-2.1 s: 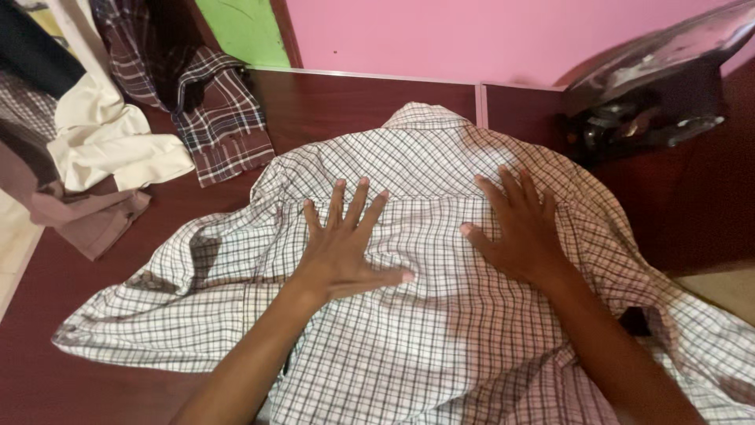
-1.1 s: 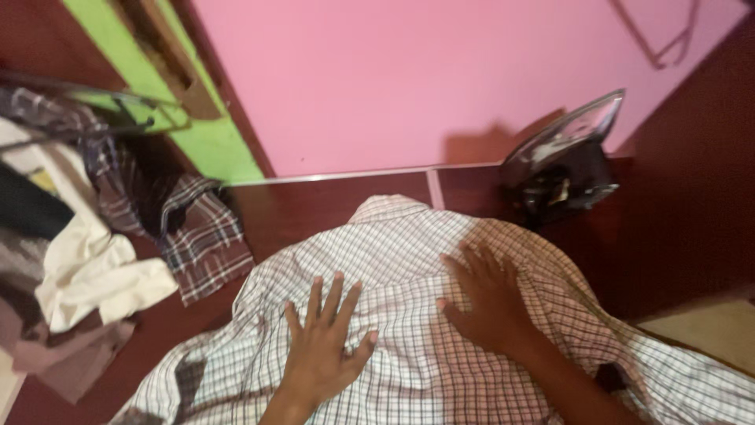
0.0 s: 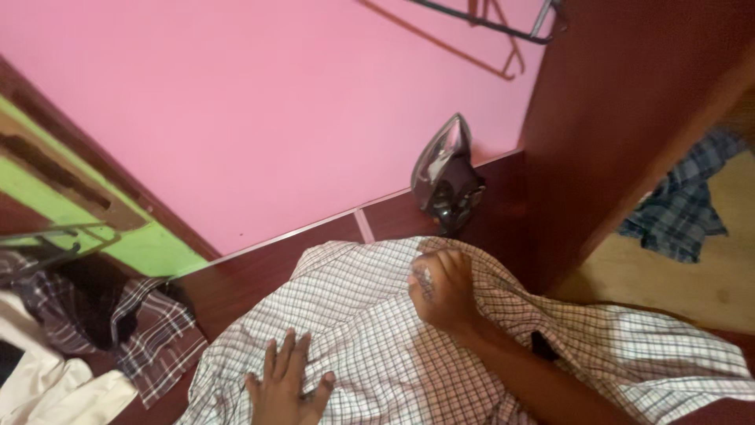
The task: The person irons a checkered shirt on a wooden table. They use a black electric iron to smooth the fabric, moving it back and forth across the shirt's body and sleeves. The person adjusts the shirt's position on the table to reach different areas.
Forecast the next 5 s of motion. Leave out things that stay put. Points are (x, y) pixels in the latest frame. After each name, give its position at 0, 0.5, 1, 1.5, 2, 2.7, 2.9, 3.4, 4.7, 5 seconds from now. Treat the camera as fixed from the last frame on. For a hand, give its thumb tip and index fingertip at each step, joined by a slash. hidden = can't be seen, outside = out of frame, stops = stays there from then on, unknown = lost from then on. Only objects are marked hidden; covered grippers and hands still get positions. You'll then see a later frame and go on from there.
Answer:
black electric iron: (448, 177) (442, 181) (448, 176) (449, 192) (448, 191) (384, 250) (389, 257) (396, 278) (415, 299) (398, 316)
left hand: (335, 372)/(304, 332) (448, 238)/(430, 213) (465, 249)/(447, 209) (469, 256)/(455, 224) (505, 245)/(485, 232) (489, 296)/(438, 286) (479, 306)/(434, 298) (460, 317)/(428, 310) (362, 324)/(341, 289) (360, 322)/(339, 286)
right hand: (414, 279)/(417, 266) (453, 233)/(468, 214) (452, 234)/(459, 225) (459, 235)/(454, 232) (471, 242)/(456, 232) (433, 264)/(435, 248) (429, 271)/(422, 242) (404, 289)/(421, 264) (402, 275)/(406, 239) (382, 291)/(365, 261)

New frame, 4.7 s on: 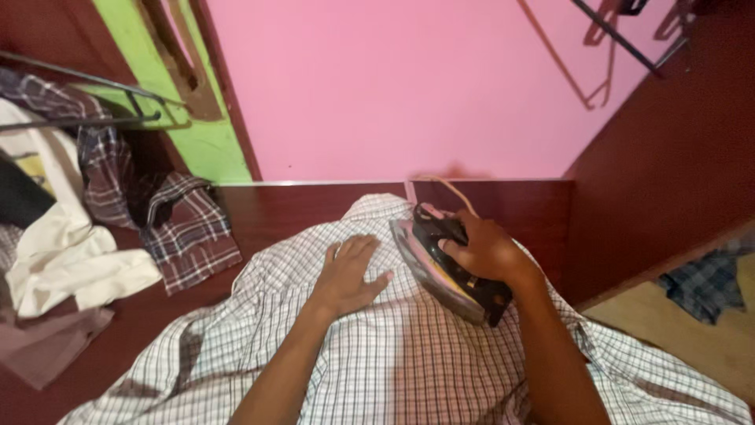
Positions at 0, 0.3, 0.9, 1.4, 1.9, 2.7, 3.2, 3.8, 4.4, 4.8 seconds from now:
black electric iron: (448, 269) (437, 276) (443, 277) (441, 268) (439, 271) (444, 278) (436, 272) (427, 287) (432, 311) (432, 311)
right hand: (443, 244)/(455, 213) (428, 249)/(418, 219) (435, 234)/(426, 205) (442, 227)/(437, 200) (438, 228)/(439, 206) (443, 225)/(444, 202) (434, 220)/(438, 197) (415, 248)/(418, 212) (401, 265)/(399, 236) (398, 268)/(395, 235)

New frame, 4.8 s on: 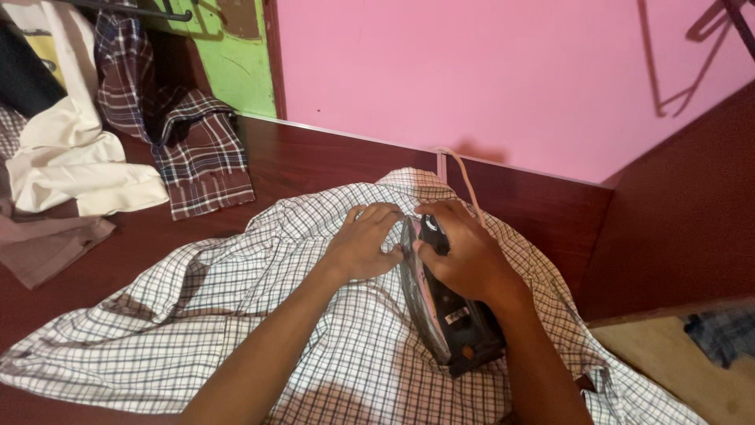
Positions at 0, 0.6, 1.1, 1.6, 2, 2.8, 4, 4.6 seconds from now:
right hand: (419, 246)/(421, 210) (416, 250)/(421, 216) (417, 251)/(420, 218) (417, 250)/(421, 220) (421, 248)/(421, 214) (431, 246)/(428, 218) (427, 235)/(435, 235) (435, 235)/(448, 226)

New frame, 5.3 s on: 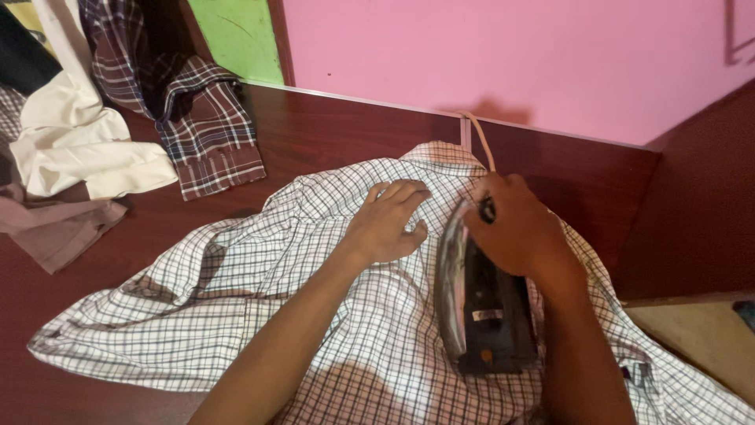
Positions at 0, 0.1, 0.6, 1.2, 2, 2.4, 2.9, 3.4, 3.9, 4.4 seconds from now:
black electric iron: (484, 293) (492, 289) (492, 290) (483, 294) (503, 289) (489, 295) (493, 300) (480, 298) (478, 293) (490, 222)
white checkered shirt: (410, 311) (410, 311) (410, 311) (410, 311) (410, 311) (410, 311) (410, 311) (410, 311) (407, 328) (413, 292)
left hand: (421, 228)/(426, 195) (422, 228)/(427, 195) (424, 227)/(426, 196) (424, 227)/(426, 195) (425, 227)/(427, 195) (424, 226)/(425, 194) (424, 227)/(425, 194) (423, 229)/(426, 198) (397, 317)/(400, 260) (408, 280)/(407, 222)
right hand: (464, 214)/(482, 203) (486, 212)/(505, 200) (477, 215)/(494, 202) (460, 217)/(472, 204) (509, 212)/(526, 198) (468, 219)/(480, 213) (476, 225)/(487, 214) (479, 290)/(493, 230) (487, 304)/(487, 255) (502, 214)/(524, 176)

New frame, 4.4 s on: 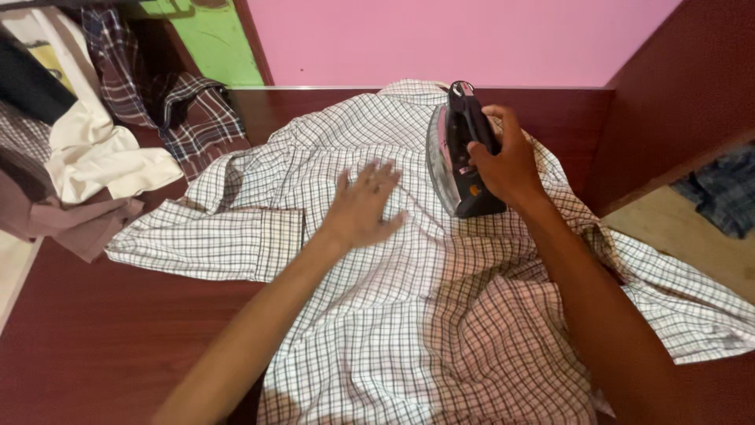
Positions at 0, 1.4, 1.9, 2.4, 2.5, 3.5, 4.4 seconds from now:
black electric iron: (465, 156) (450, 202) (469, 219) (438, 237) (438, 240) (464, 233) (447, 260)
white checkered shirt: (413, 236) (407, 251) stops
left hand: (404, 218)/(396, 172) (390, 243)/(381, 196) (387, 241)/(379, 201) (392, 244)/(381, 197) (393, 244)/(380, 196) (391, 245)/(381, 200) (387, 248)/(380, 200)
right hand: (473, 146)/(486, 112) (476, 218)/(481, 170) (481, 224)/(492, 187) (459, 262)/(459, 221) (459, 264)/(459, 223) (482, 245)/(492, 218) (466, 281)/(460, 250)

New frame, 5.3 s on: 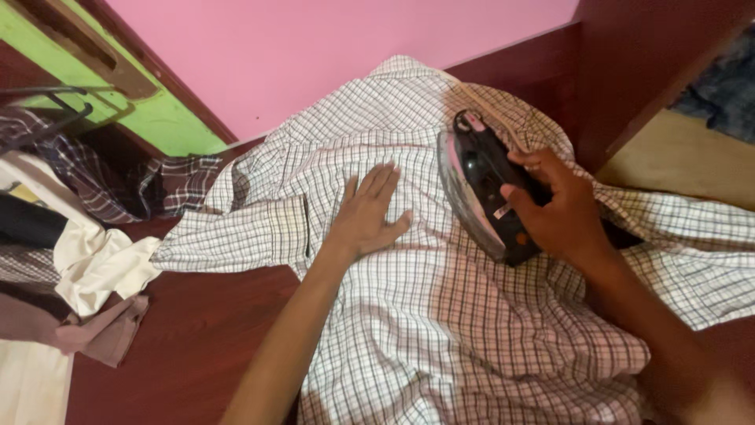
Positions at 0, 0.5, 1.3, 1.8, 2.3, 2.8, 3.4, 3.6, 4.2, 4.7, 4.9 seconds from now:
black electric iron: (490, 189) (491, 192) (453, 256) (462, 265) (472, 267) (474, 266) (467, 264) (455, 295) (465, 301) (483, 266) (488, 265)
left hand: (409, 217)/(395, 169) (389, 337)/(378, 265) (377, 264)/(364, 224) (380, 266)/(366, 225) (379, 264)/(365, 225) (379, 266)/(366, 227) (372, 263)/(365, 224) (373, 262)/(364, 224) (369, 261)/(365, 225) (373, 262)/(365, 223) (377, 267)/(363, 225)
right hand: (507, 190)/(515, 160) (509, 200)/(515, 159) (470, 274)/(470, 241) (481, 286)/(483, 258) (492, 276)/(495, 246) (480, 271)/(486, 235) (472, 271)/(472, 247) (478, 315)/(463, 281) (483, 321)/(453, 286) (484, 265)/(480, 239) (491, 267)/(488, 245)

